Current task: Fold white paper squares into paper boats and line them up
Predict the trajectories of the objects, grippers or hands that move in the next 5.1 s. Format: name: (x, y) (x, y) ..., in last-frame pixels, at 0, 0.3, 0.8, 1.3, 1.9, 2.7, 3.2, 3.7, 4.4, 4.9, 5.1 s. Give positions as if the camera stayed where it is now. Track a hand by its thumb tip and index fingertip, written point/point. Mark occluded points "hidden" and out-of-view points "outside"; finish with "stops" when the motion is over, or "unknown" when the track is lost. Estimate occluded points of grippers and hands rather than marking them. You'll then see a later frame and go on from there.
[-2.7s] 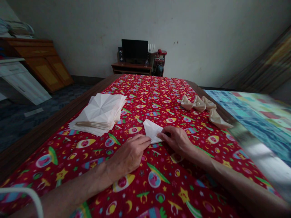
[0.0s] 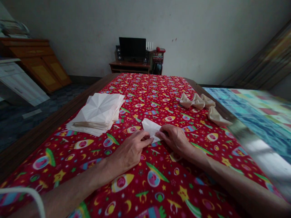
folded white paper: (152, 130) (152, 129) (152, 129) (152, 130) (152, 130) (152, 129) (152, 128) (156, 131) stops
left hand: (144, 143)/(157, 141) (145, 145)/(156, 142) (142, 147)/(154, 144) (141, 147)/(152, 150) (142, 147)/(155, 145) (143, 149)/(154, 146) (144, 149)/(157, 148) (141, 148)/(156, 146) (141, 143)/(157, 138) (142, 139)/(157, 136) unknown
right hand: (158, 133)/(161, 136) (158, 133)/(161, 136) (158, 133)/(161, 136) (158, 133)/(162, 135) (159, 133)/(162, 135) (159, 133)/(162, 135) (158, 144)/(149, 135) (167, 159)/(162, 142) (168, 153)/(162, 144) (157, 153)/(153, 145) (156, 154)/(153, 146)

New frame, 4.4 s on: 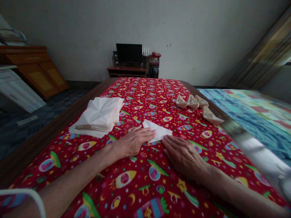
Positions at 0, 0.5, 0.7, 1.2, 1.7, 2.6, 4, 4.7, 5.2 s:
right hand: (167, 150)/(161, 143) (156, 151)/(153, 144) (156, 152)/(152, 145) (156, 151)/(151, 146) (165, 136)/(167, 129) (165, 125)/(163, 125) (162, 128)/(164, 128) (165, 129)/(165, 131) (166, 136)/(162, 134)

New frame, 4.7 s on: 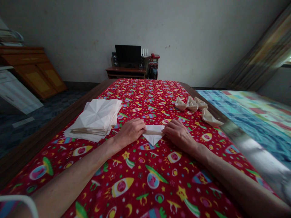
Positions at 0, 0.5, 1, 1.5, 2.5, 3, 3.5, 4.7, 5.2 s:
folded white paper: (153, 134) (154, 134) (154, 134) (153, 134) (153, 136) (158, 126) (156, 134) (157, 132) (154, 131)
left hand: (145, 129)/(144, 131) (140, 137)/(149, 134) (151, 147)/(153, 134) (141, 134)/(142, 131) (145, 131)/(145, 128) (148, 128)/(151, 128) (146, 140)/(146, 141) (150, 138)/(156, 136) (149, 145)/(164, 137)
right hand: (164, 132)/(165, 134) (165, 139)/(161, 138) (166, 147)/(157, 135) (164, 138)/(163, 138) (164, 133)/(165, 132) (169, 127)/(168, 129) (169, 140)/(168, 142) (167, 132)/(171, 136) unknown

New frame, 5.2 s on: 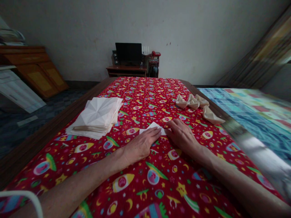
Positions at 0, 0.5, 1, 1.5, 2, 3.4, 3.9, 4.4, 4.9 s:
folded white paper: (155, 129) (154, 129) (154, 130) (151, 129) (150, 129) (147, 124) (152, 133) stops
left hand: (149, 142)/(164, 134) (143, 142)/(155, 135) (131, 141)/(144, 135) (130, 131)/(140, 130) (140, 133)/(146, 124) unknown

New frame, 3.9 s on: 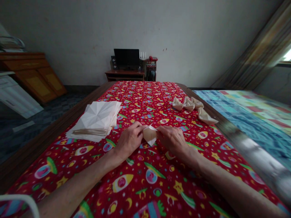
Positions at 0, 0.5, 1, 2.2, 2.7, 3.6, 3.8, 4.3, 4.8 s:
left hand: (144, 131)/(149, 128) (144, 135)/(150, 131) (145, 136)/(150, 130) (136, 142)/(148, 139) (134, 141)/(145, 137) (143, 147)/(152, 144) (139, 147)/(152, 145) (136, 145)/(151, 145) (139, 147)/(151, 142)
right hand: (160, 132)/(160, 135) (157, 136)/(154, 135) (157, 137)/(155, 138) (157, 145)/(152, 143) (158, 144)/(151, 142) (158, 144)/(151, 143) (160, 147)/(151, 143) (160, 147)/(151, 142) (157, 150)/(148, 143)

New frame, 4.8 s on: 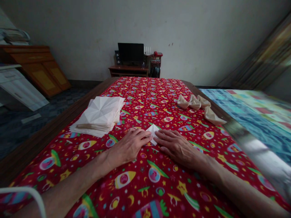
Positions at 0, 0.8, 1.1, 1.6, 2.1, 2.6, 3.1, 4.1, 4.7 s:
left hand: (142, 144)/(154, 139) (150, 137)/(150, 138) (150, 139)/(153, 133) (149, 135)/(149, 136) (147, 132)/(145, 134) (147, 130)/(142, 131) (147, 130)/(143, 131) (150, 144)/(156, 135) (144, 138)/(148, 133)
right hand: (161, 149)/(152, 141) (159, 141)/(155, 140) (158, 142)/(155, 142) (159, 137)/(159, 141) (158, 130)/(160, 133) (158, 130)/(160, 132) (158, 130)/(160, 132) (160, 129)/(161, 131) (166, 142)/(160, 145)

